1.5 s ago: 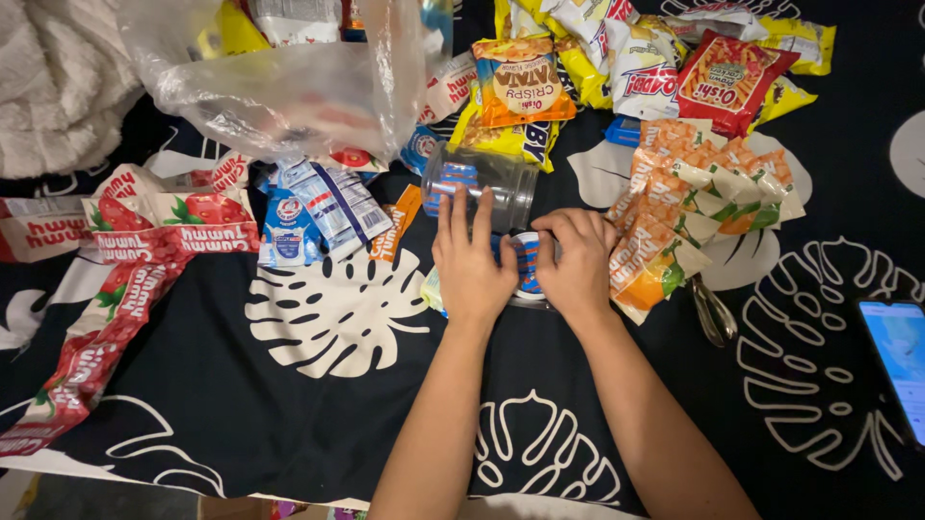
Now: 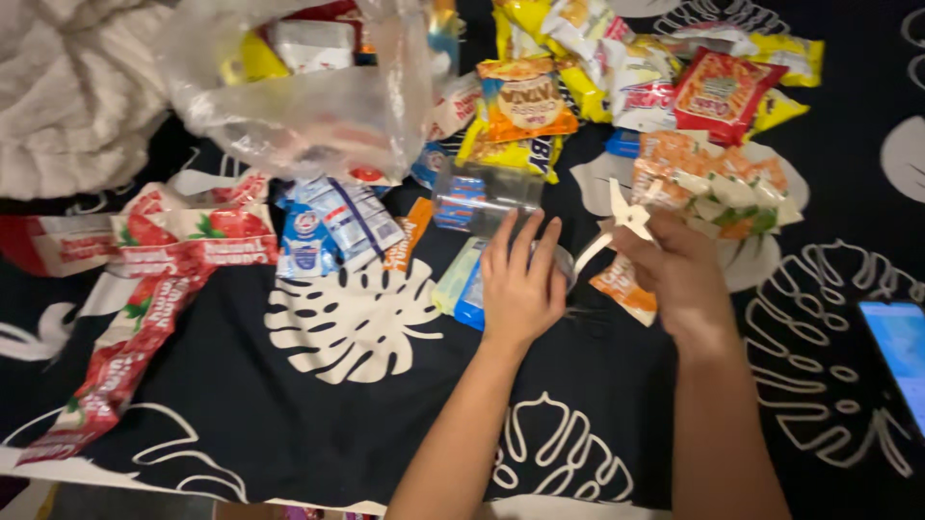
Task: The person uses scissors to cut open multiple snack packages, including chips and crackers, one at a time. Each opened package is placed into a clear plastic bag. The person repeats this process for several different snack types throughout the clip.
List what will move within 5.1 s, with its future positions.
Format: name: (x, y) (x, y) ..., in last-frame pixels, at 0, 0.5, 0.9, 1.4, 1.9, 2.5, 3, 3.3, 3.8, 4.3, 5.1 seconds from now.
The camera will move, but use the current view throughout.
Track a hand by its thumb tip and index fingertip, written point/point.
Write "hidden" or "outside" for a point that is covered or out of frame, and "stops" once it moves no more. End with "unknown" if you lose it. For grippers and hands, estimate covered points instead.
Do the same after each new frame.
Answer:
metal plier-style hole punch: (619, 231) (399, 112) (367, 101) (360, 101) (368, 100) (474, 196) (465, 206) (461, 227) (469, 221) (473, 218) (430, 268)
yellow Moby caramel puffs packet: (257, 61) (257, 61) (250, 69) (253, 78) (237, 48) (407, 170) (416, 252) (370, 236) (386, 240) (366, 226) (339, 231)
left hand: (555, 265)/(556, 219) (340, 98)/(319, 57) (289, 95)/(268, 85) (287, 118)/(260, 116) (267, 82)/(259, 81) (341, 215)/(337, 199) (422, 285)/(417, 251) (390, 263)/(379, 240) (373, 256)/(392, 240) (406, 266)/(378, 235) (389, 260)/(358, 243)
right hand: (622, 233)/(616, 230) (391, 132)/(418, 128) (362, 109)/(375, 103) (355, 114)/(370, 102) (364, 120)/(372, 118) (476, 161)/(473, 173) (441, 230)/(448, 215) (434, 256)/(446, 245) (442, 245)/(445, 237) (450, 245)/(447, 233) (434, 282)/(438, 265)

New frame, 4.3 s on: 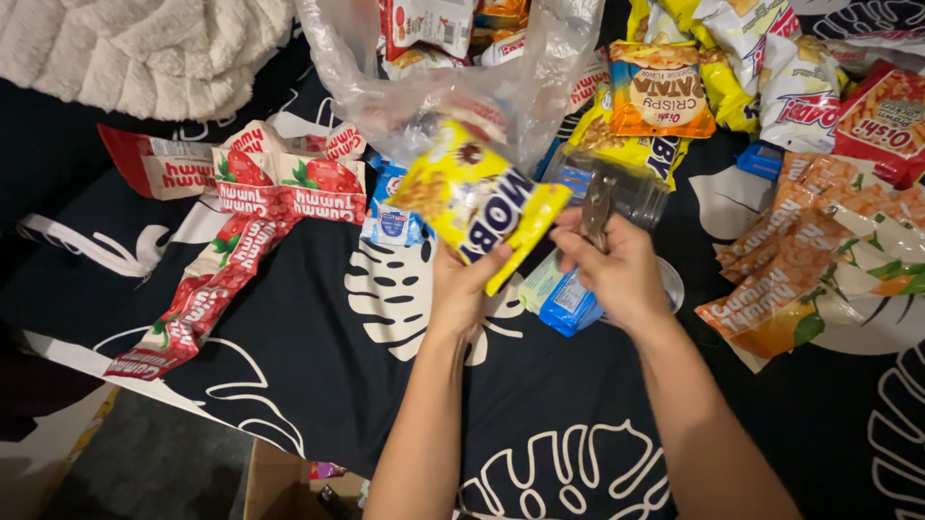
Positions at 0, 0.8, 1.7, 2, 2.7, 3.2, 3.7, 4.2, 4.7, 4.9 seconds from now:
metal plier-style hole punch: (596, 214) (534, 256) (530, 254) (537, 262) (548, 253) (603, 227) (599, 225) (708, 182) (748, 196) (748, 176)
yellow Moby caramel puffs packet: (477, 199) (451, 199) (444, 197) (455, 198) (459, 201) (469, 201) (492, 199) (604, 120) (733, 115) (717, 122)
left hand: (508, 249)/(483, 211) (494, 239)/(464, 215) (490, 239)/(463, 214) (497, 244)/(474, 216) (503, 246)/(488, 225) (517, 253)/(504, 227) (542, 265)/(528, 229) (579, 205)/(527, 136) (470, 175)/(454, 130) (469, 175)/(451, 129)
right hand: (559, 237)/(558, 223) (533, 271)/(540, 255) (525, 269)/(538, 251) (509, 285)/(548, 273) (575, 271)/(552, 243) (574, 222)/(576, 217) (559, 232)/(564, 223) (658, 182)/(674, 177) (761, 165)/(771, 165) (747, 143)/(775, 137)

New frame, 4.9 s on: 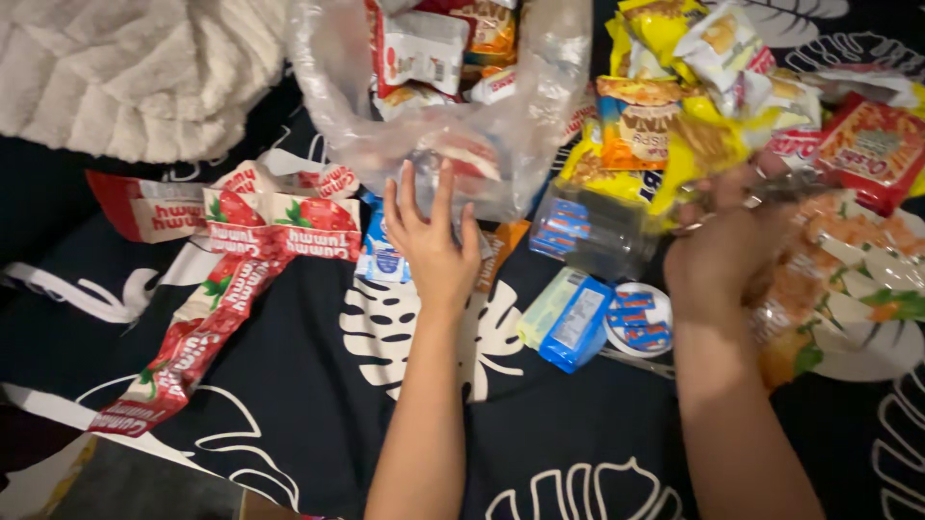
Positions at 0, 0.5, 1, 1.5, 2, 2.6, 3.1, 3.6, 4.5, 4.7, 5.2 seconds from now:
metal plier-style hole punch: (737, 202) (450, 84) (464, 102) (459, 92) (450, 73) (476, 74) (496, 163) (521, 278) (576, 235) (581, 234) (603, 224)
yellow Moby caramel puffs packet: (704, 152) (689, 202) stops
red Oishi prawn crackers packet: (421, 52) (421, 52) (417, 54) (401, 55) (403, 55) (406, 45) (429, 174) (426, 190) (471, 189) (478, 191) (477, 196)
left hand: (468, 209)/(449, 167) (454, 211)/(418, 169) (447, 211)/(402, 170) (441, 212)/(398, 171) (437, 213)/(394, 173) (442, 214)/(401, 175) (345, 230)/(427, 199) (439, 238)/(435, 197) (501, 245)/(494, 215) (499, 242)/(490, 209) (501, 245)/(490, 208)
right hand: (734, 171)/(760, 165) (451, 102)/(449, 69) (439, 76)/(435, 77) (449, 55)/(439, 64) (431, 72)/(418, 73) (447, 57)/(437, 57) (502, 251)/(481, 222) (509, 259)/(496, 235) (536, 228)/(544, 227) (546, 231)/(548, 234) (565, 215)/(572, 224)

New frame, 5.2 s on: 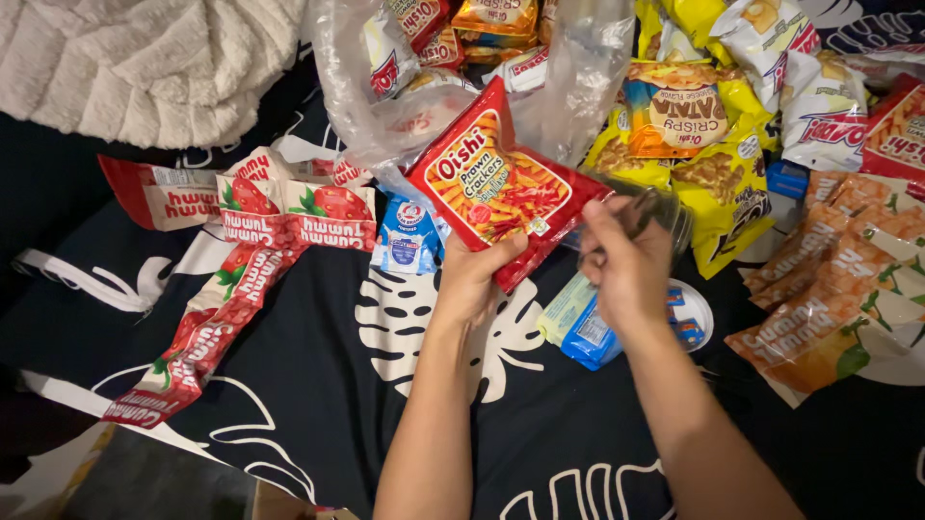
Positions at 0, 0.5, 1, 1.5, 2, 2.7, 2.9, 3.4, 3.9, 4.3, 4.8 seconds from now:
metal plier-style hole punch: (633, 220) (647, 215) (701, 203) (701, 225) (593, 239) (613, 236) (606, 243) (574, 244) (546, 244) (537, 240) (536, 246)
red Oishi prawn crackers packet: (502, 188) (503, 184) (560, 240) (569, 257) (517, 183) (506, 181) (477, 170) (455, 169) (450, 167) (452, 171) (460, 173)
left hand: (524, 240)/(513, 200) (544, 248)/(519, 201) (532, 304)/(537, 247) (494, 283)/(502, 232) (522, 232)/(536, 209) (534, 246)/(516, 214) (517, 234)/(494, 211) (503, 225)/(472, 201) (498, 220)/(468, 205) (498, 222)/(480, 198) (499, 223)/(468, 196)
right hand: (593, 210)/(599, 219) (606, 205)/(614, 216) (645, 201)/(654, 173) (643, 229)/(643, 231) (557, 238)/(562, 231) (578, 232)/(580, 229) (580, 270)/(585, 228) (570, 262)/(575, 239) (551, 265)/(563, 251) (541, 262)/(554, 250) (539, 264)/(549, 247)

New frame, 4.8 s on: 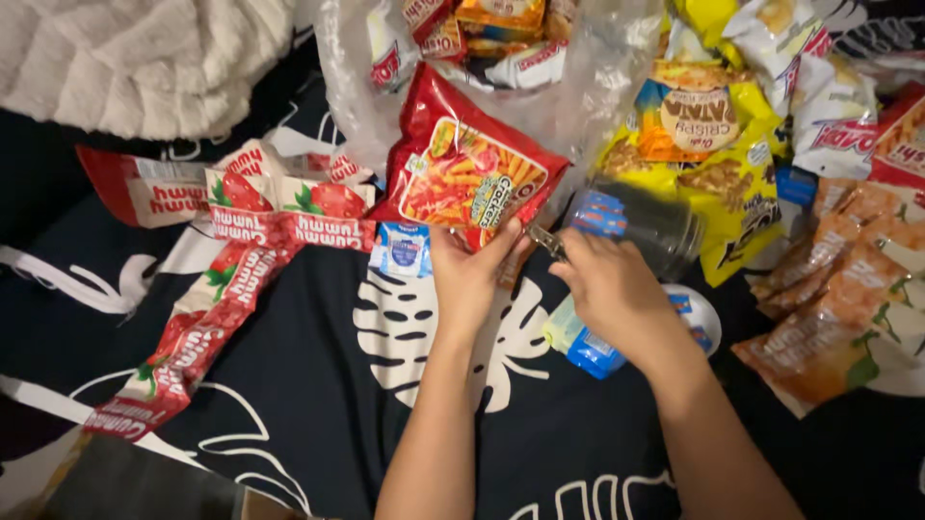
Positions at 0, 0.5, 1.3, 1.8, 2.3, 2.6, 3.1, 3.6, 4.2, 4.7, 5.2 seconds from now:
metal plier-style hole punch: (549, 243) (551, 239) (553, 241) (557, 249) (555, 246) (562, 242) (718, 201) (813, 222) (495, 52) stops
red Oishi prawn crackers packet: (470, 163) (467, 154) (467, 156) (475, 161) (466, 168) (469, 167) (591, 157) (816, 135) (809, 130) stops
white Loaded snack packet: (529, 65) (529, 65) (529, 65) (529, 65) (529, 65) (529, 65) (529, 65) (529, 65) (538, 46) (528, 60) (490, 52)
left hand: (511, 218)/(478, 188) (510, 218)/(478, 189) (509, 220)/(468, 186) (517, 225)/(489, 196) (517, 229)/(506, 207) (519, 226)/(509, 213) (615, 236)/(599, 207) (494, 180)/(470, 148) (471, 202)/(452, 157) (465, 200)/(444, 160) (467, 203)/(445, 163)
right hand: (552, 262)/(563, 244) (548, 266)/(555, 249) (546, 263)/(549, 241) (525, 279)/(565, 277) (549, 269)/(566, 238) (568, 264)/(577, 237) (668, 205)/(683, 204) (848, 190)/(843, 193) (509, 84)/(511, 62) (532, 99)/(556, 62) (523, 54)/(519, 44)

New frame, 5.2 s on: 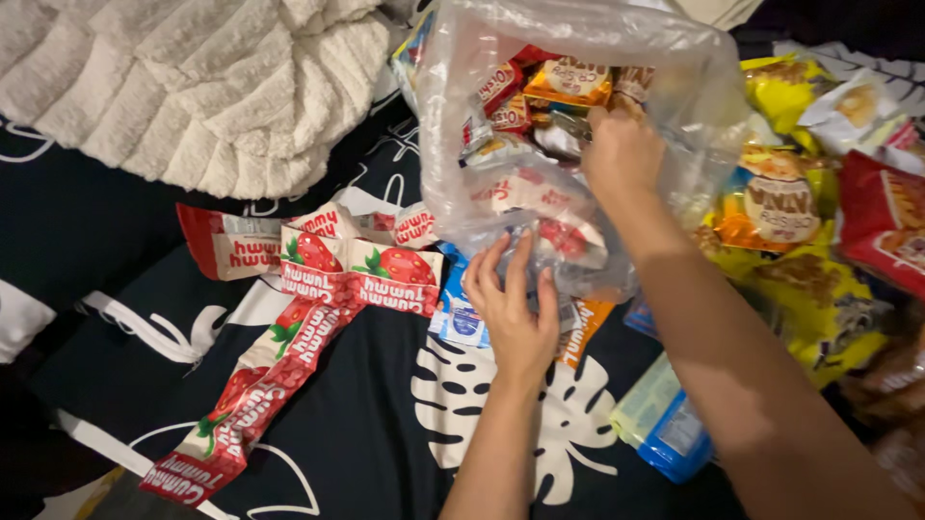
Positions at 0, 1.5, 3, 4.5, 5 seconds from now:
metal plier-style hole punch: (575, 130) (706, 311) (692, 315) (625, 314) (631, 320)
white Loaded snack packet: (567, 133) (589, 269) (543, 246) stops
left hand: (545, 275)/(529, 237) (613, 314)/(600, 276) (569, 292)/(565, 272) (591, 308)/(579, 273) (588, 308)/(580, 278)
right hand: (598, 135)/(594, 126) (662, 301)/(655, 306) (665, 331)/(667, 318) (629, 338)/(643, 307) (616, 340)/(625, 316)

